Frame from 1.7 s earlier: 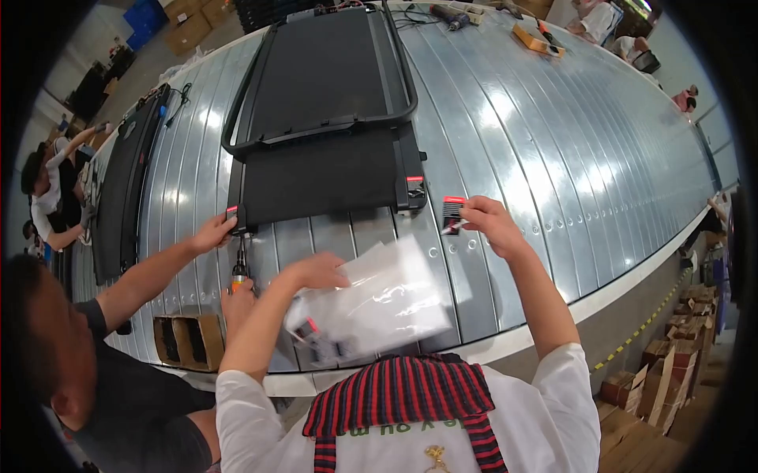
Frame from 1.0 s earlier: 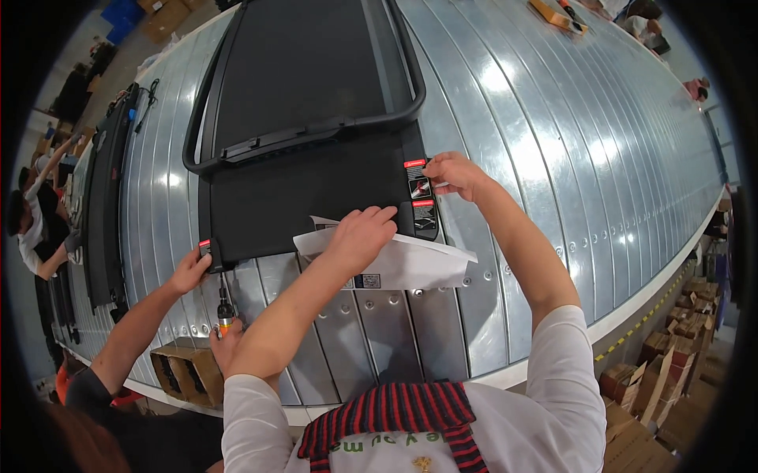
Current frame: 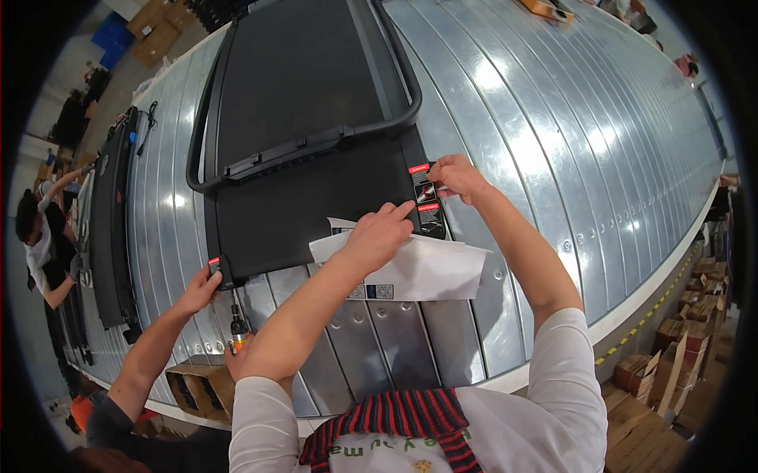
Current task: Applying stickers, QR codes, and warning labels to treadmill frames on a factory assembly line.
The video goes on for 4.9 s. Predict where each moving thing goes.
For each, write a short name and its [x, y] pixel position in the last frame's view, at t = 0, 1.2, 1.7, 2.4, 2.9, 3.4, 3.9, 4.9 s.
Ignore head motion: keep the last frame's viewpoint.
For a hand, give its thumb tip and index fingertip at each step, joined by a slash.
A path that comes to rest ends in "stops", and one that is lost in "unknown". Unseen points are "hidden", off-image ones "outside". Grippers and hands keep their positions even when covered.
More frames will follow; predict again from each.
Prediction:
white sticker backing sheets: [405, 267] [402, 267] [402, 274] [412, 396] [390, 441] [516, 427] [513, 468] [483, 433]
red and black warning sticker: [423, 183] [425, 184] [437, 196] stops
blue and white QR code sticker: hidden hidden hidden [466, 421] [447, 445] [545, 424] [552, 469] [540, 446]
red and black warning sticker: hidden hidden hidden [429, 445] outside [515, 464] hidden hidden
left hand: [396, 238]/[398, 236] [400, 232]/[404, 231] [400, 249]/[399, 245] [378, 418]/[384, 395] [383, 466]/[374, 437] [491, 460]/[499, 425] [467, 471]/[472, 439] [479, 469]/[488, 423]
right hand: [429, 175]/[429, 176] [428, 180]/[441, 170] [419, 161]/[439, 165] [464, 408]/[457, 388] [437, 450]/[427, 435] [562, 405]/[544, 400] [622, 457]/[589, 442] [530, 404]/[518, 387]

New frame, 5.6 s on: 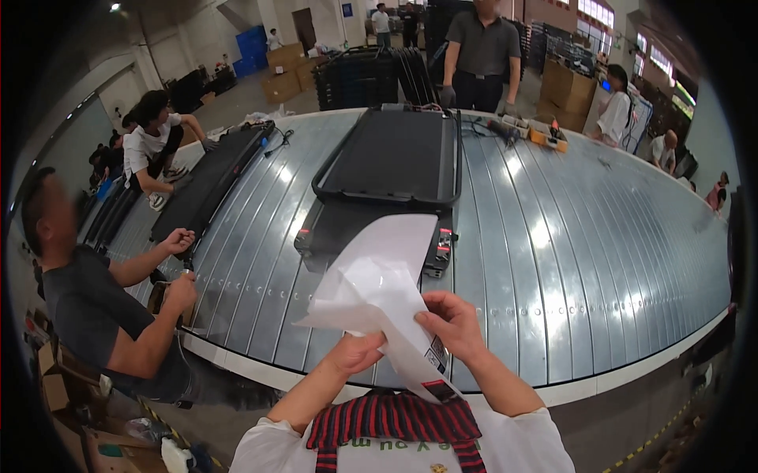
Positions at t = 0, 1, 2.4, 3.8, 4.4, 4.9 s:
white sticker backing sheets: [379, 296] [320, 293] [344, 272] [312, 305] [275, 335] [258, 321]
blue and white QR code sticker: hidden [359, 365] [294, 304] [315, 312] [328, 315] [335, 269]
red and black warning sticker: [439, 389] hidden hidden [287, 342] hidden hidden
left hand: [380, 332]/[392, 303] [318, 334]/[344, 307] [329, 293]/[344, 289] [292, 320]/[297, 314] [249, 325]/[254, 321] [244, 321]/[248, 318]
right hand: [418, 316]/[418, 301] [359, 324]/[358, 315] [301, 318]/[301, 308] [323, 325]/[324, 320] [317, 337]/[329, 326] [325, 293]/[340, 280]

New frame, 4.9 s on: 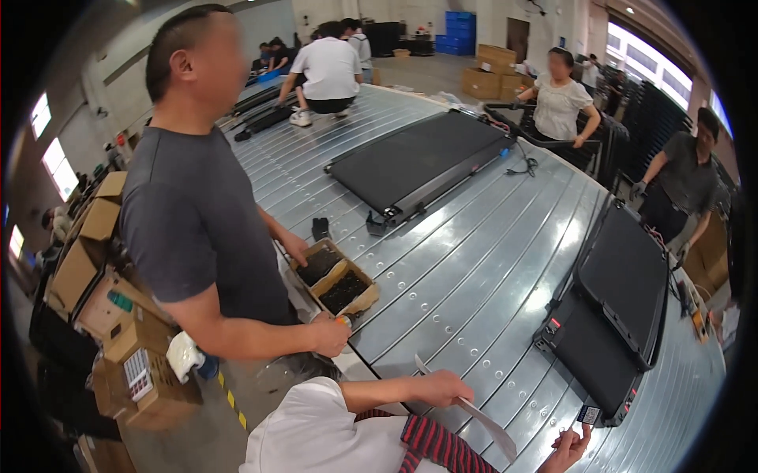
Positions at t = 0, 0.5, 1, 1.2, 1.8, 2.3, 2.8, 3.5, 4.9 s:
white sticker backing sheets: [480, 416] [467, 418] [481, 415] [475, 406] [464, 400] [456, 426] [496, 441] [529, 351] [535, 351]
blue and white QR code sticker: [589, 415] [581, 387] [587, 368] [585, 340] [562, 363] [557, 408] [594, 416] [574, 323] [568, 319]
left hand: [458, 403]/[466, 403] [442, 411]/[459, 412] [463, 392]/[471, 395] [455, 389]/[465, 391] [457, 396]/[462, 396] [449, 414]/[451, 414] [485, 422]/[495, 425] [523, 337]/[526, 339] [541, 327]/[545, 329]
right hand: [569, 432]/[582, 424] [564, 407]/[573, 397] [566, 390]/[581, 380] [562, 369]/[582, 352] [544, 387]/[563, 372] [535, 430]/[559, 417] [578, 434]/[587, 427] [573, 331]/[572, 335] [568, 326]/[568, 330]

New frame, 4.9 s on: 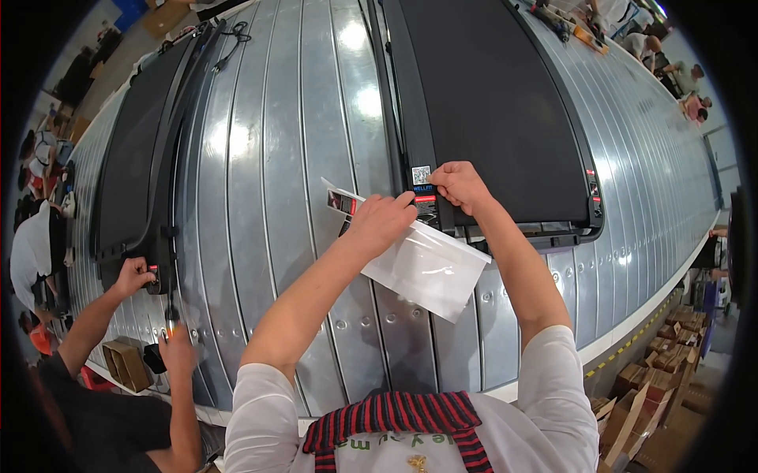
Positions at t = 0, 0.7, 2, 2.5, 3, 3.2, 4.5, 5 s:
white sticker backing sheets: [415, 258] [413, 260] [354, 364] [275, 372] [227, 404] [251, 408] [403, 422] [373, 417]
red and black warning sticker: [342, 202] [342, 210] [309, 419] [315, 441] [302, 467] [318, 462] hidden hidden
left hand: [394, 221]/[402, 218] [400, 219]/[401, 216] [308, 392]/[313, 381] [264, 398]/[263, 375] [245, 435]/[254, 411] [265, 440]/[271, 415] [414, 457]/[409, 439] [382, 453]/[383, 435]
right hand: [431, 177]/[435, 182] [430, 179]/[434, 181] [421, 244]/[419, 228] [348, 409]/[341, 399] [306, 452]/[301, 441] [304, 444]/[307, 430] [426, 444]/[423, 434] [402, 448]/[399, 438]

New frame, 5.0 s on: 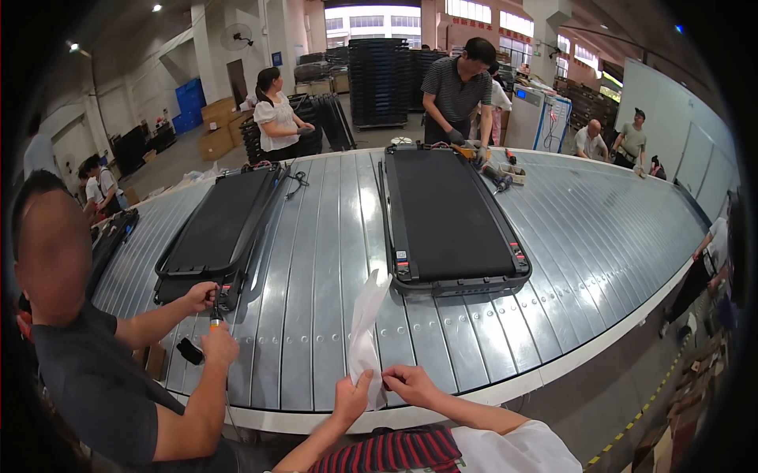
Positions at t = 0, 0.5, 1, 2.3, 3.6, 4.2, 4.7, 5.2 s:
white sticker backing sheets: [365, 337] [394, 325] [364, 332] [398, 310] [414, 325] [357, 330] [298, 369] [291, 376]
red and black warning sticker: hidden hidden hidden hidden [376, 379] [350, 373] [330, 364] hidden
left hand: [369, 371]/[371, 376] [397, 361]/[396, 364] [380, 365]/[380, 367] [397, 349]/[398, 352] [393, 374]/[395, 366] [349, 354]/[350, 354] [294, 392]/[290, 394] [285, 398]/[285, 398]
right hand: [384, 379]/[382, 377] [411, 368]/[408, 367] [393, 368]/[386, 368] [376, 373]/[376, 364] [389, 376]/[385, 370] [363, 376]/[363, 374] [339, 369]/[340, 362] [326, 379]/[325, 372]

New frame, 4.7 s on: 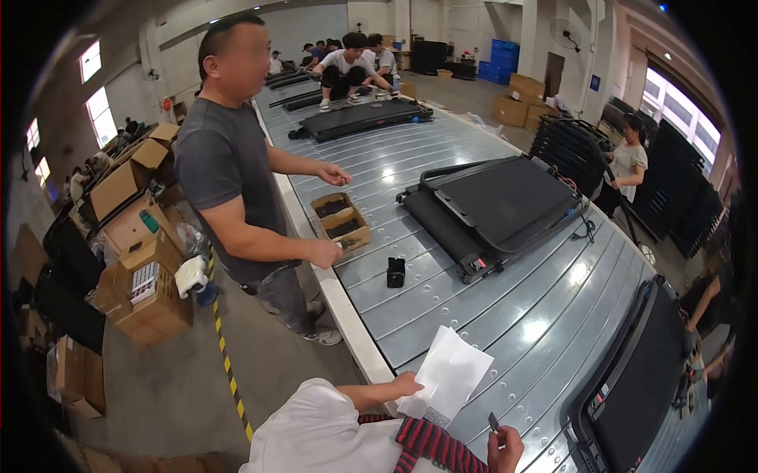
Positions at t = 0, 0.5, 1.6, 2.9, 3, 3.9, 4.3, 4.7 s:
white sticker backing sheets: [447, 376] [435, 374] [517, 460] hidden hidden hidden hidden outside
red and black warning sticker: [493, 422] hidden outside hidden hidden hidden hidden hidden
left hand: [423, 388]/[417, 383] [411, 384]/[409, 381] [495, 443]/[501, 441] unknown
right hand: [495, 434]/[499, 429] [474, 426]/[479, 419] outside unknown

